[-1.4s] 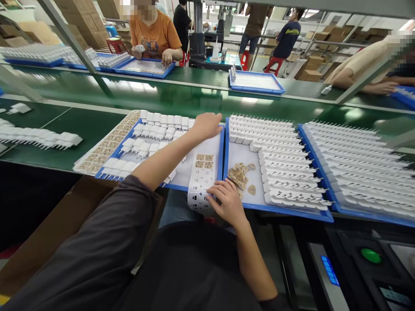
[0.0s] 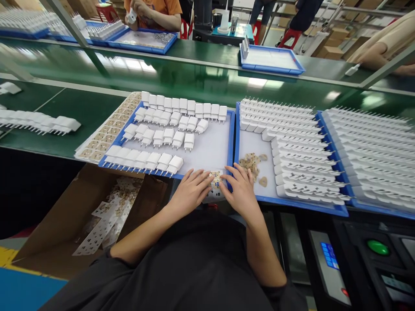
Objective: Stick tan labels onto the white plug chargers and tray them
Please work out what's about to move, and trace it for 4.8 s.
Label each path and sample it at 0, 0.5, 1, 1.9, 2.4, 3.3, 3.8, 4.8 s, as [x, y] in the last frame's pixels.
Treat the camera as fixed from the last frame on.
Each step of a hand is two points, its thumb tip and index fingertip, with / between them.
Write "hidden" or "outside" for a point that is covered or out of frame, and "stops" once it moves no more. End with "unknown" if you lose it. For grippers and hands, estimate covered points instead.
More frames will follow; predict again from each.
white label backing sheet: [215, 184] [217, 184] [218, 180] [216, 162] stops
white plug charger: hidden hidden hidden hidden [281, 136] [230, 192] [231, 198] [231, 197]
tan label: hidden hidden [243, 191] hidden hidden [227, 222] [230, 197] [229, 196]
left hand: [210, 187]/[214, 178] [210, 182]/[214, 173] [210, 158]/[214, 148] [252, 140]/[255, 130] [269, 140]/[271, 138] [224, 198]/[228, 182] [223, 202]/[236, 188] [226, 201]/[234, 189]
right hand: [221, 182]/[219, 180] [225, 180]/[222, 181] [252, 194]/[249, 193] [237, 207]/[233, 208] [252, 201]/[249, 201] [234, 213]/[234, 214] [238, 192]/[237, 192] [238, 188]/[238, 182]

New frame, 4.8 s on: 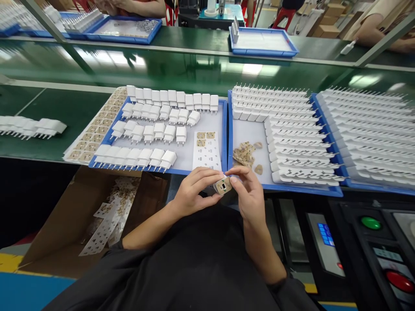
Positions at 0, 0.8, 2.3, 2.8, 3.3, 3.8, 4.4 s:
white label backing sheet: [207, 153] [207, 153] [207, 153] [203, 174] [223, 200] [231, 202] [251, 195]
white plug charger: [220, 185] [218, 179] [210, 120] [204, 119] stops
left hand: [220, 191]/[226, 177] [219, 187]/[221, 171] [212, 129]/[210, 121] [203, 154]/[204, 146] [227, 167]/[223, 162] [229, 170]/[222, 173] [231, 180]/[221, 183]
right hand: [231, 176]/[230, 171] [233, 191]/[231, 192] [216, 183]/[214, 177] [215, 181]/[213, 176] [229, 161]/[227, 155] [230, 173]/[226, 172] [269, 196]/[272, 196]

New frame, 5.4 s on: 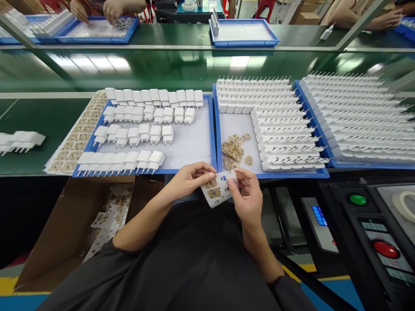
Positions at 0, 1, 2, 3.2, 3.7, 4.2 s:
white label backing sheet: [219, 188] [212, 195] [216, 185] [153, 211] hidden hidden
tan label: hidden hidden [212, 195] [228, 180] [228, 181] [233, 183]
left hand: [217, 175]/[215, 176] [216, 182]/[210, 186] [215, 177]/[206, 182] [123, 196]/[123, 203] unknown
right hand: [229, 180]/[232, 170] [219, 197]/[217, 199] [260, 184]/[264, 180] [230, 176]/[234, 171] [231, 175]/[234, 169] [238, 182]/[241, 178]

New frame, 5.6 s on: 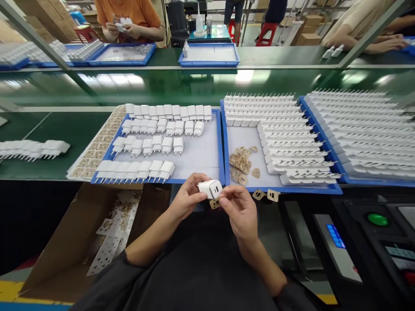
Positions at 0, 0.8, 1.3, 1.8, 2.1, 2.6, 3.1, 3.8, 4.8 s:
white plug charger: [211, 189] [205, 187] [204, 188] [204, 188] [203, 187] [203, 188] [203, 186] [202, 187] [199, 184]
tan label: [215, 204] [210, 191] [209, 190] [207, 191] [206, 189] stops
right hand: [223, 197]/[225, 191] [217, 185]/[220, 178] [215, 185]/[219, 179] [211, 186]/[218, 177] [214, 187]/[217, 182] [213, 191]/[218, 185] [215, 182]/[222, 173] [211, 183]/[220, 174] [199, 189]/[205, 180]

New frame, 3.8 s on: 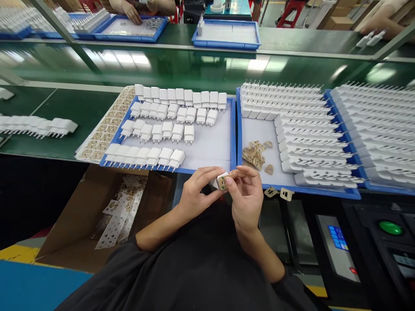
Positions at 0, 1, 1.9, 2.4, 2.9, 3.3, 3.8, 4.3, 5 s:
white plug charger: [220, 181] [218, 178] [213, 181] [212, 180] [212, 173] [203, 137] stops
tan label: [270, 192] [270, 192] [270, 192] [270, 192] [270, 192] [270, 192] [270, 192] [270, 192] [270, 208]
tan label: [222, 182] [222, 181] [214, 186] [214, 183] [264, 154] hidden hidden hidden hidden
left hand: [225, 187]/[225, 173] [222, 185]/[220, 176] [220, 190]/[215, 177] [216, 186]/[215, 174] [215, 179]/[213, 165] [208, 136]/[203, 127] [217, 140]/[209, 132] [254, 168]/[249, 163] [290, 172]/[297, 165]
right hand: [227, 178]/[237, 168] [214, 183]/[221, 173] [220, 181]/[218, 174] [223, 174]/[221, 172] [266, 162]/[265, 157] [270, 163]/[268, 159] [287, 190]/[284, 187] [272, 204]/[270, 203] [276, 211]/[274, 211]

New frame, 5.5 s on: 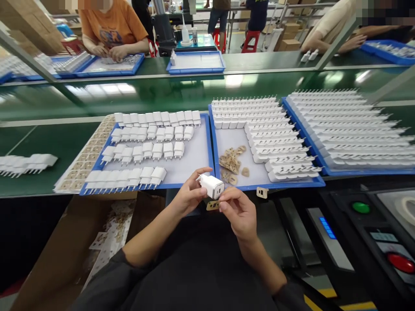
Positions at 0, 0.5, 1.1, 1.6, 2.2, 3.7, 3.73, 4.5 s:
white plug charger: [211, 186] [201, 188] [196, 191] [196, 191] [195, 191] [188, 188] [188, 186] [190, 145]
tan label: [213, 206] [204, 201] [199, 194] [199, 194] [197, 193] [189, 195] [185, 199] hidden
left hand: [209, 188]/[210, 172] [197, 196]/[199, 183] [199, 199]/[197, 182] [200, 199]/[197, 182] [199, 198]/[197, 183] [192, 195]/[184, 183] [192, 195]/[184, 182] [194, 147]/[189, 138]
right hand: [222, 201]/[221, 203] [210, 195]/[210, 196] [206, 188]/[206, 188] [206, 188]/[206, 189] [204, 189]/[204, 190] [192, 200]/[190, 202] [191, 205]/[189, 208] [242, 174]/[241, 169]

